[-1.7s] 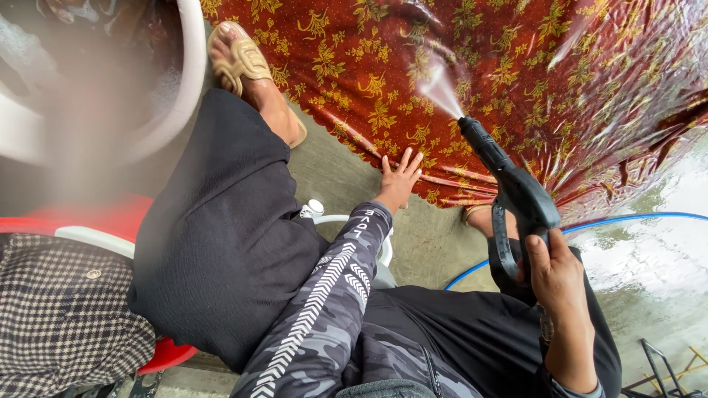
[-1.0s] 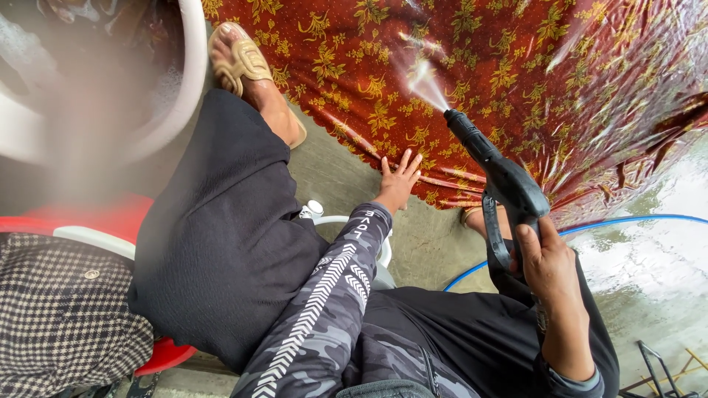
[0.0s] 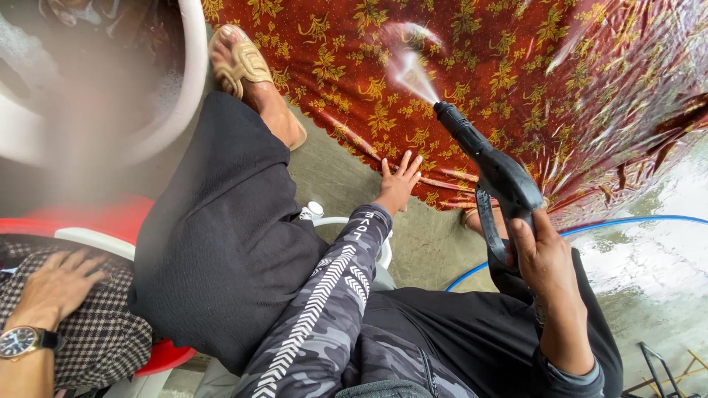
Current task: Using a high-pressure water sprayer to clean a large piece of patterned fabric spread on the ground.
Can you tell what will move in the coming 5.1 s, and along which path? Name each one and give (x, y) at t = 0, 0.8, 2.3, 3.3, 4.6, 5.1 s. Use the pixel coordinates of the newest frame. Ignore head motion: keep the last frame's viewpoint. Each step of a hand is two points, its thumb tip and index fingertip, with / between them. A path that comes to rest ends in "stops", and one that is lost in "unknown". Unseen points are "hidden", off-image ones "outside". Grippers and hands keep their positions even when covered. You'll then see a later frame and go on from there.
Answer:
black pressure washer spray gun: (498, 170) (496, 167) (492, 171) (509, 169) (481, 172) (470, 169)
right hand: (516, 221)/(517, 235) (517, 223)/(516, 236) (508, 219)/(507, 230) (530, 229)/(527, 238) (496, 221)/(499, 233) (488, 218)/(493, 231)

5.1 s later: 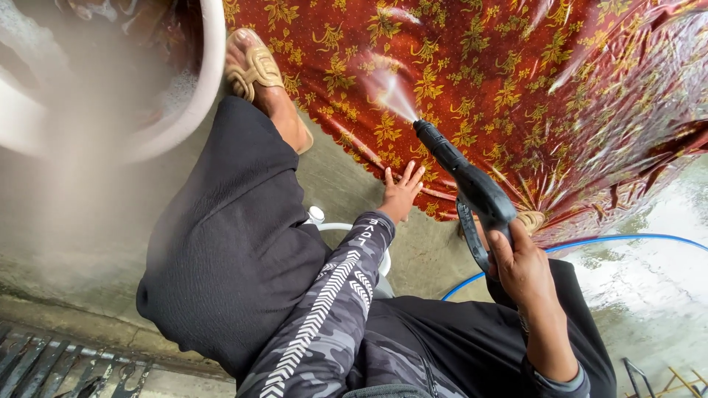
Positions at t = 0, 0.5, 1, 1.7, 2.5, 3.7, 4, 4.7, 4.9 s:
black pressure washer spray gun: (475, 184) (469, 175) (466, 167) (470, 183) (446, 178) (443, 175) (455, 181) (449, 198) (444, 194)
left hand: (405, 219)/(420, 183) (405, 220)/(420, 183) (405, 220)/(420, 183) (405, 220)/(420, 183) (406, 220)/(421, 183) (415, 211)/(424, 182) (407, 177)/(406, 159) (389, 187)/(403, 168) (394, 198)/(406, 169)
right hand: (491, 233)/(495, 245) (485, 224)/(489, 236) (486, 220)/(489, 227) (487, 235)/(491, 246) (464, 228)/(469, 239) (459, 229)/(466, 237) (478, 242)/(482, 257) (468, 251)/(471, 256) (459, 246)/(465, 255)

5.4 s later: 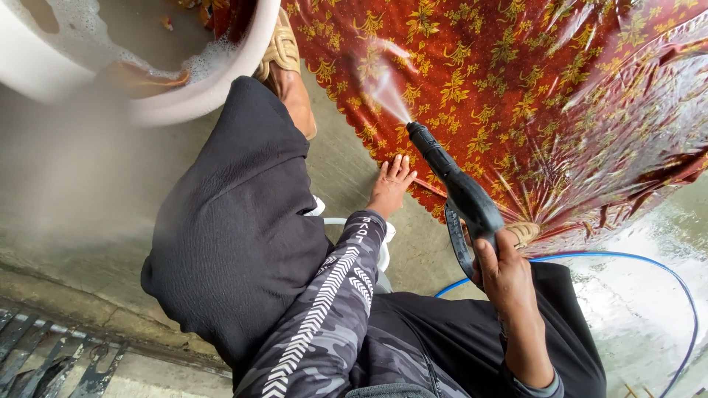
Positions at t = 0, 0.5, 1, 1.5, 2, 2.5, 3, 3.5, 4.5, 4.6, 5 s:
black pressure washer spray gun: (464, 190) (460, 189) (460, 195) (468, 209) (444, 221) (434, 212) (431, 207) (430, 203) (423, 198) stops
right hand: (480, 241)/(480, 249) (475, 242)/(477, 253) (480, 253)/(479, 266) (483, 263)/(483, 275) (459, 265)/(460, 263) (450, 257)/(452, 261) (447, 253)/(447, 252) (447, 250)/(446, 244) (444, 246)/(442, 238) (444, 247)/(442, 243) (452, 257)/(447, 260)

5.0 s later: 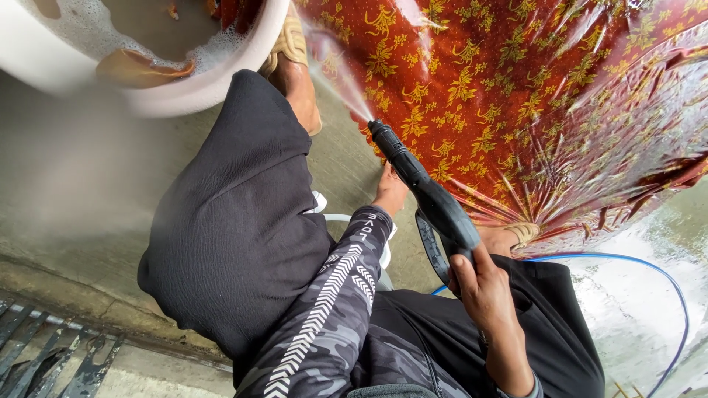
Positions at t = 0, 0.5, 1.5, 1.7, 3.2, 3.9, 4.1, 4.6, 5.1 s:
black pressure washer spray gun: (433, 199) (472, 219) (459, 185) (457, 181) (459, 173) (437, 162) (437, 160) (461, 167) (434, 168)
right hand: (459, 258)/(453, 260) (486, 270)/(481, 287) (476, 236)/(472, 242) (474, 231)/(470, 239) (471, 221)/(468, 227) (454, 214)/(454, 205) (455, 213)/(454, 204) (480, 224)/(472, 228) (450, 217)/(450, 218)

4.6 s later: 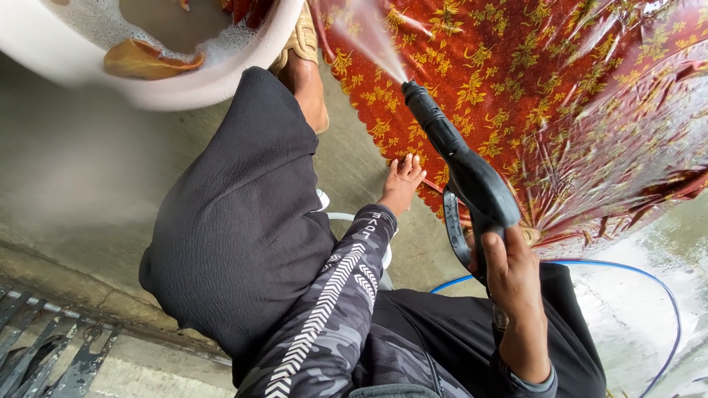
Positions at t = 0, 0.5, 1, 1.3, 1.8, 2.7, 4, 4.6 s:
black pressure washer spray gun: (472, 174) (444, 173) (499, 213) (517, 210) (523, 192) (539, 217) (556, 230) (553, 244)
left hand: (405, 208)/(425, 171) (407, 208)/(423, 171) (405, 188)/(427, 171) (404, 189)/(425, 175) (403, 200)/(423, 177) (415, 181)/(430, 172) (434, 195)/(446, 180) (430, 193)/(449, 179)
right hand: (489, 233)/(480, 236) (458, 224)/(458, 224) (511, 263)/(509, 278) (526, 257)/(522, 270) (536, 251)/(532, 252) (548, 270)/(539, 281) (566, 277)/(553, 277) (560, 289)/(549, 296)

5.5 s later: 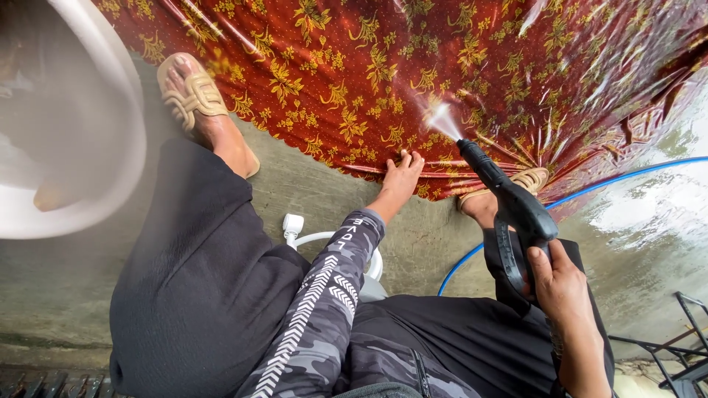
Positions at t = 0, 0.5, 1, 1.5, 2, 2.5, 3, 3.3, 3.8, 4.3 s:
black pressure washer spray gun: (517, 202) (513, 204) (521, 208) (515, 211) (495, 211) (510, 212) (508, 207) (509, 222) (505, 204) (500, 203)
right hand: (534, 251)/(532, 261) (533, 258)/(529, 269) (540, 261)/(536, 272) (526, 255)/(524, 262) (506, 259)/(504, 264) (529, 270)/(521, 273) (525, 261)/(518, 267) (526, 272)/(522, 281) (523, 254)/(514, 261) (518, 254)/(510, 261)

